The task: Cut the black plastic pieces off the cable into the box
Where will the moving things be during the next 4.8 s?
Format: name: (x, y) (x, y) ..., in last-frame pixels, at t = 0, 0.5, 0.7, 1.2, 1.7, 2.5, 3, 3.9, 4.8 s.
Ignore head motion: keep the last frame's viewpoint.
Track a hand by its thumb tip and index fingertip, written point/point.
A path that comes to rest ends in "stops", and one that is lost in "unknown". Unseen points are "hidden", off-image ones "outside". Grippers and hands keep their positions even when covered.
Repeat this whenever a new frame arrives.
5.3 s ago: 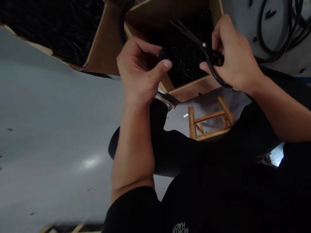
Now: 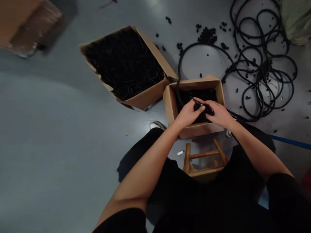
black-handled scissors: (205, 106) (215, 99) (214, 104) (225, 97) (217, 101) (206, 108) (205, 108) (206, 110) (206, 115)
long black corrugated cable: (197, 107) (197, 107) (195, 105) (180, 99) (190, 102) (192, 98) (193, 99) (192, 100) (200, 114)
left hand: (202, 107)/(203, 104) (200, 108)/(202, 104) (197, 108)/(198, 105) (189, 103)/(186, 95) (196, 105)/(189, 101) (196, 101)/(188, 101) (198, 103)/(189, 103) (196, 104)/(188, 104) (204, 118)/(198, 115)
right hand: (206, 115)/(200, 105) (208, 106)/(208, 94) (208, 111)/(208, 99) (217, 102)/(217, 93) unknown

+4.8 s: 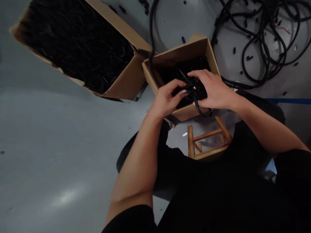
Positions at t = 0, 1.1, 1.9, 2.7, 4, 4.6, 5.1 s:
black-handled scissors: (194, 88) hidden (193, 84) (191, 82) (192, 83) stops
long black corrugated cable: (185, 88) (183, 84) (181, 82) (175, 74) (181, 77) (177, 77) (178, 78)
left hand: (190, 92)/(185, 91) (187, 89)/(182, 88) (183, 85)/(180, 79) (171, 75)/(171, 79) (180, 83)/(177, 82) (173, 78)/(174, 83) (172, 79)/(173, 84)

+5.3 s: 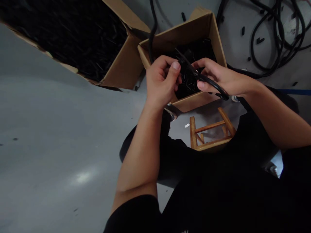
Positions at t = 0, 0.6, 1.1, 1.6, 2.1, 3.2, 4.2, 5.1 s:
black-handled scissors: (196, 72) (196, 69) (199, 72) (198, 73) (199, 70) (206, 74) (203, 71) (202, 78)
long black corrugated cable: (180, 62) (183, 63) (189, 71) (189, 74) (185, 65) (175, 67) (182, 62) (191, 74)
left hand: (176, 65)/(175, 69) (181, 68)/(178, 70) (187, 75)/(185, 76) (192, 79)/(185, 79) (181, 67)/(182, 77) (179, 71)/(170, 70) (183, 68)/(177, 74) (192, 78)/(189, 85)
right hand: (190, 88)/(192, 73) (194, 88)/(199, 71) (197, 85)/(197, 68) (195, 89)/(192, 67) (195, 87)/(199, 66) (208, 86)/(205, 78) (198, 83)/(202, 74) (202, 87)/(207, 78)

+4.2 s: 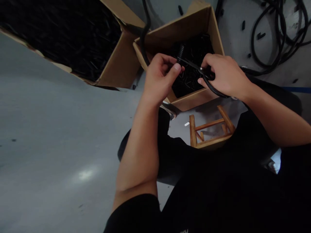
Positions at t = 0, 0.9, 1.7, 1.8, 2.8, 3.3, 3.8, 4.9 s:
black-handled scissors: (201, 69) (201, 76) (201, 80) (201, 74) (201, 72) (197, 79) stops
long black corrugated cable: (179, 60) (189, 73) (180, 79) (177, 71) (189, 65) (185, 74) (182, 73) (171, 61)
left hand: (181, 66)/(175, 72) (190, 77)/(188, 84) (180, 75)/(180, 85) (176, 69)/(175, 76) (185, 72)/(184, 71) (178, 85)/(180, 80) (179, 77)/(180, 80) (166, 67)/(162, 59)
right hand: (196, 82)/(200, 73) (201, 86)/(206, 76) (201, 92)/(206, 80) (203, 86)/(206, 76) (203, 82)/(201, 71) (193, 86)/(191, 69) (198, 89)/(198, 76) (199, 87)/(196, 77)

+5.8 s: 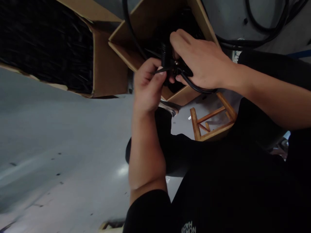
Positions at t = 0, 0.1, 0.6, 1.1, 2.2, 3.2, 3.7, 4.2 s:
black-handled scissors: (176, 64) (175, 64) (174, 64) (174, 62) (165, 52) (177, 70) (176, 70) (176, 62)
long black corrugated cable: (164, 62) (161, 62) (156, 59) (162, 61) (140, 63) (110, 65) (143, 67) (147, 49)
left hand: (165, 73)/(166, 73) (160, 74)/(164, 74) (150, 67)/(157, 73) (161, 63)/(154, 65) (122, 70)/(154, 56) (72, 34)/(131, 49) (146, 52)/(148, 48) (155, 57)/(146, 59)
right hand: (177, 74)/(170, 56) (174, 74)/(166, 54) (173, 78)/(182, 66) (176, 73)/(183, 60) (157, 70)/(167, 71) (182, 77)/(187, 65) (182, 75)/(190, 58) (181, 77)/(191, 73)

